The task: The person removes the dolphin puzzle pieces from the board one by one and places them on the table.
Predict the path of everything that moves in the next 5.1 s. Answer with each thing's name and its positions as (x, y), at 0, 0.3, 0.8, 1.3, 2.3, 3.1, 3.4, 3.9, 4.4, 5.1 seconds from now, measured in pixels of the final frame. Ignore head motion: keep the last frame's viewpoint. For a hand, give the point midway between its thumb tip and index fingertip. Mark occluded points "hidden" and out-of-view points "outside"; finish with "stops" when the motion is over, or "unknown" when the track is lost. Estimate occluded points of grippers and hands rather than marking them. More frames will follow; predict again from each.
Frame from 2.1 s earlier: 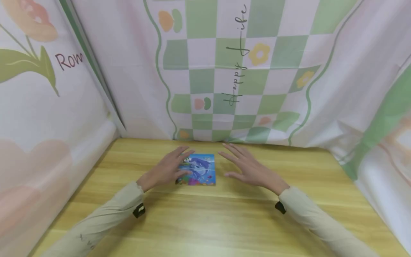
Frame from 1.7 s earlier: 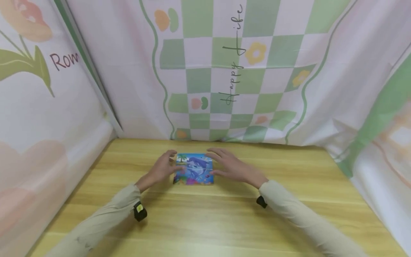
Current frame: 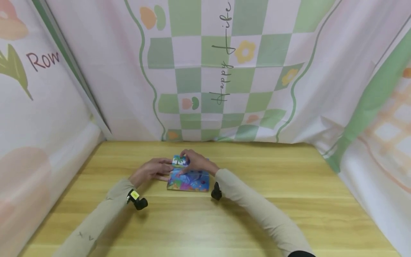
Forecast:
palm tree puzzle piece: (179, 161) (179, 161) (179, 161) (180, 161) (199, 157) (218, 158) (222, 160) stops
right hand: (189, 165) (188, 164) (189, 164) (189, 160) (208, 153) (228, 155) (231, 157) stops

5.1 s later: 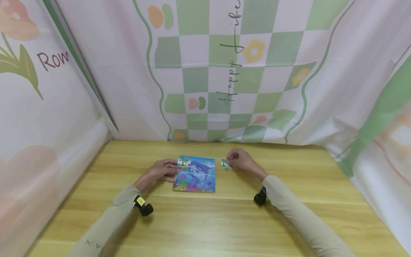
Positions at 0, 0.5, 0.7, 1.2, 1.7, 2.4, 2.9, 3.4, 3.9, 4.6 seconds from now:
blue dolphin head puzzle piece: (196, 163) (196, 163) (196, 163) (196, 163) (196, 163) (197, 163) (196, 163) (196, 162) (197, 161) (202, 156)
right hand: (236, 160) (234, 158) (232, 157) (219, 158) (206, 159) (203, 165) (203, 165) (205, 163) (207, 160) (213, 156)

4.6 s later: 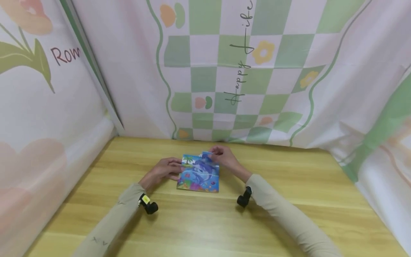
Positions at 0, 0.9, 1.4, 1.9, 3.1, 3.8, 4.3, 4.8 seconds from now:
blue dolphin head puzzle piece: (207, 156) (222, 159) (234, 161) (243, 162) (245, 164) stops
right hand: (218, 155) (233, 156) (245, 158) (254, 159) (259, 164) (258, 164) (258, 164) (255, 159)

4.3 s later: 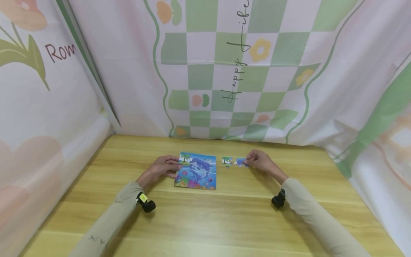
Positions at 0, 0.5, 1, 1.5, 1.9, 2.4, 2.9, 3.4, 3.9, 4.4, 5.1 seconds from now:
right hand: (255, 161) (252, 156) (238, 157) (224, 159) (215, 161) (214, 164) (214, 164) (214, 164) (214, 163) (213, 162) (215, 157)

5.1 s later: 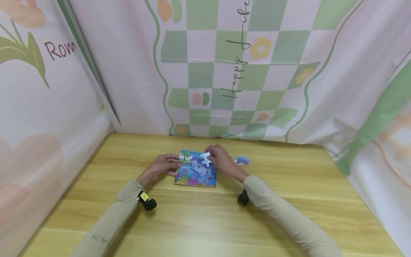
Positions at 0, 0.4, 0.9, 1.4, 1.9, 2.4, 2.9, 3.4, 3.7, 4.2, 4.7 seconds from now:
blue sky corner puzzle piece: (205, 158) (206, 158) (209, 156) (220, 157) (231, 159) (246, 159) (258, 159) (259, 160) stops
right hand: (215, 155) (215, 155) (220, 154) (231, 153) (242, 155) (258, 154) (270, 154) (270, 157) (269, 158) stops

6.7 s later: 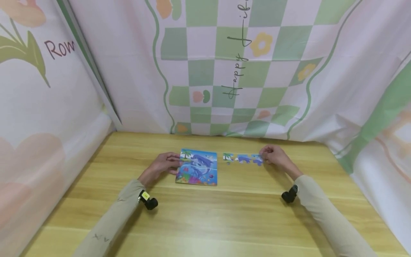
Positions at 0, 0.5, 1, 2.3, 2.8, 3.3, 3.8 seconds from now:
right hand: (270, 154) (258, 151) (234, 156) (198, 162) stops

